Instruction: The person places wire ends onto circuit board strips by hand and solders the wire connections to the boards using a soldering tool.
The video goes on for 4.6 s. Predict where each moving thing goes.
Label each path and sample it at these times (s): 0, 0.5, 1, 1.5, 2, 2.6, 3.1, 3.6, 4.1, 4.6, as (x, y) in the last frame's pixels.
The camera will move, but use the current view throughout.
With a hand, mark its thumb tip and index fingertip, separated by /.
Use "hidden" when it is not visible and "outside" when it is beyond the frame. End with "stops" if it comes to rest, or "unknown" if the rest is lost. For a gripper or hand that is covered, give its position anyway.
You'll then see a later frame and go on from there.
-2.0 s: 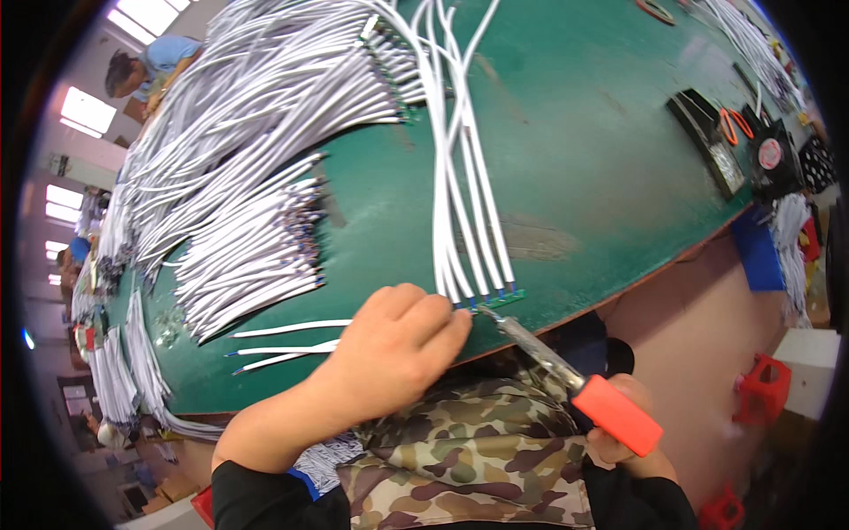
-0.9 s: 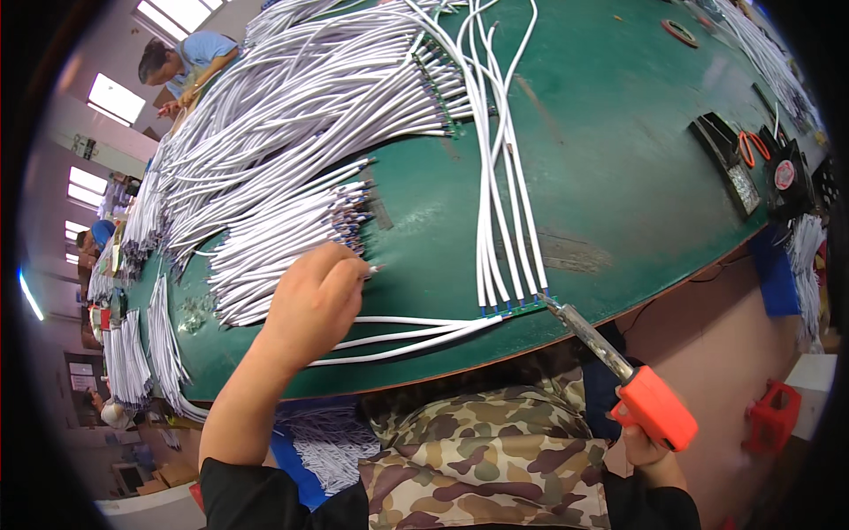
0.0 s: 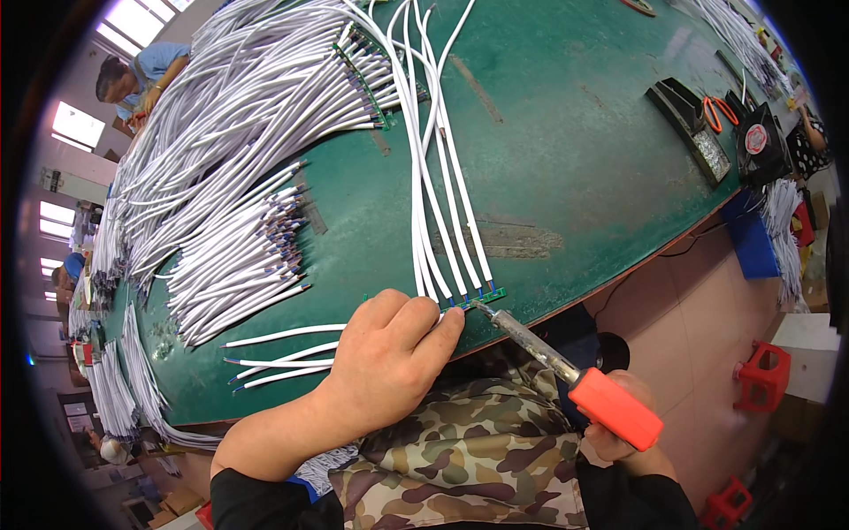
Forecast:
soldering gun with orange body: (584, 386) (576, 385) (575, 384) (593, 378) (585, 377) (581, 380) (577, 381) (589, 382) (586, 380) (614, 361)
short white wire: (325, 368) (329, 368) (328, 372) (325, 374) (308, 368) (305, 375) (306, 375) (305, 377) (298, 369) (335, 356)
left hand: (429, 340)/(455, 317) (430, 342)/(455, 318) (429, 343)/(455, 317) (428, 343)/(456, 318) (429, 340)/(459, 316) (425, 342)/(457, 316) (426, 342)/(455, 317) (427, 342)/(457, 317) (421, 339)/(454, 316) (308, 314)/(309, 298)
right hand: (577, 428)/(596, 396) (576, 426)/(592, 394) (576, 428)/(586, 401) (582, 432)/(602, 378) (575, 430)/(600, 376) (583, 421)/(582, 403) (578, 422)/(590, 393) (586, 421)/(585, 403) (587, 424)/(584, 405) (606, 423)/(603, 383)

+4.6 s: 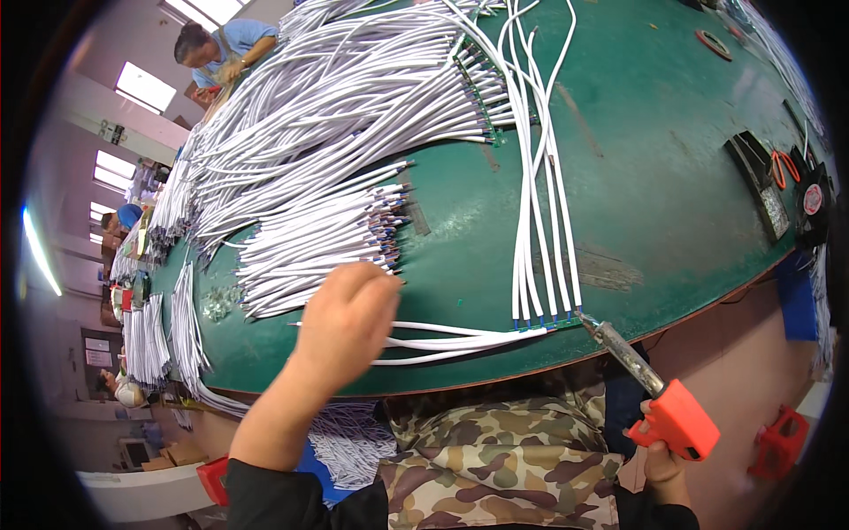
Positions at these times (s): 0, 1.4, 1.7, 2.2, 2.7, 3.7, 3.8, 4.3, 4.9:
soldering gun with orange body: (661, 396) (651, 411) (641, 410) (638, 408) (633, 410) (653, 406) (660, 402) (668, 394) (664, 399)
short white wire: (399, 281) (409, 367) (410, 368) (409, 368) (407, 369) (394, 358) (385, 360) (450, 356) (450, 356)
left hand: (397, 307)/(402, 293) (524, 345)/(558, 331) (523, 345)/(554, 328) (524, 345)/(555, 328) (526, 344)/(554, 327) (528, 346)/(555, 329) (512, 348)/(541, 329) (370, 296)/(381, 277) (381, 282)/(395, 263)
right hand: (642, 453)/(646, 417) (637, 448)/(638, 425) (634, 442)/(637, 433) (629, 443)/(636, 426) (635, 444)/(641, 426) (639, 447)/(642, 430) (645, 442)/(647, 430) (656, 436)/(656, 422) (653, 440)/(656, 421)

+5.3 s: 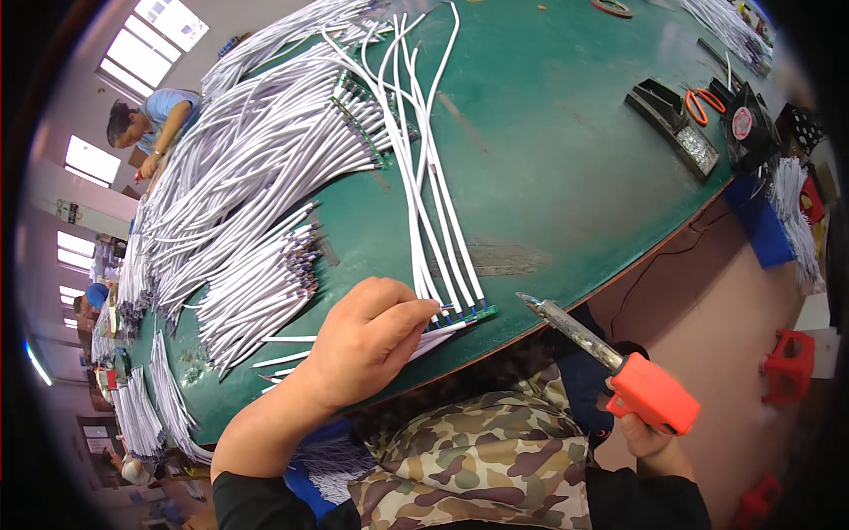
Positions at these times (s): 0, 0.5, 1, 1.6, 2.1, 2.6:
soldering gun with orange body: (624, 371) (616, 380) (600, 381) (595, 382) (607, 382) (603, 382)
short white wire: (308, 339) (347, 380) stops
left hand: (417, 320)/(438, 304) (450, 343)/(479, 322) (455, 344)/(479, 322) stops
right hand: (615, 416)/(617, 390) (611, 417)/(615, 404) (600, 417)/(603, 406) (594, 419)/(599, 402) (600, 417)/(606, 402) (602, 419)/(604, 403)

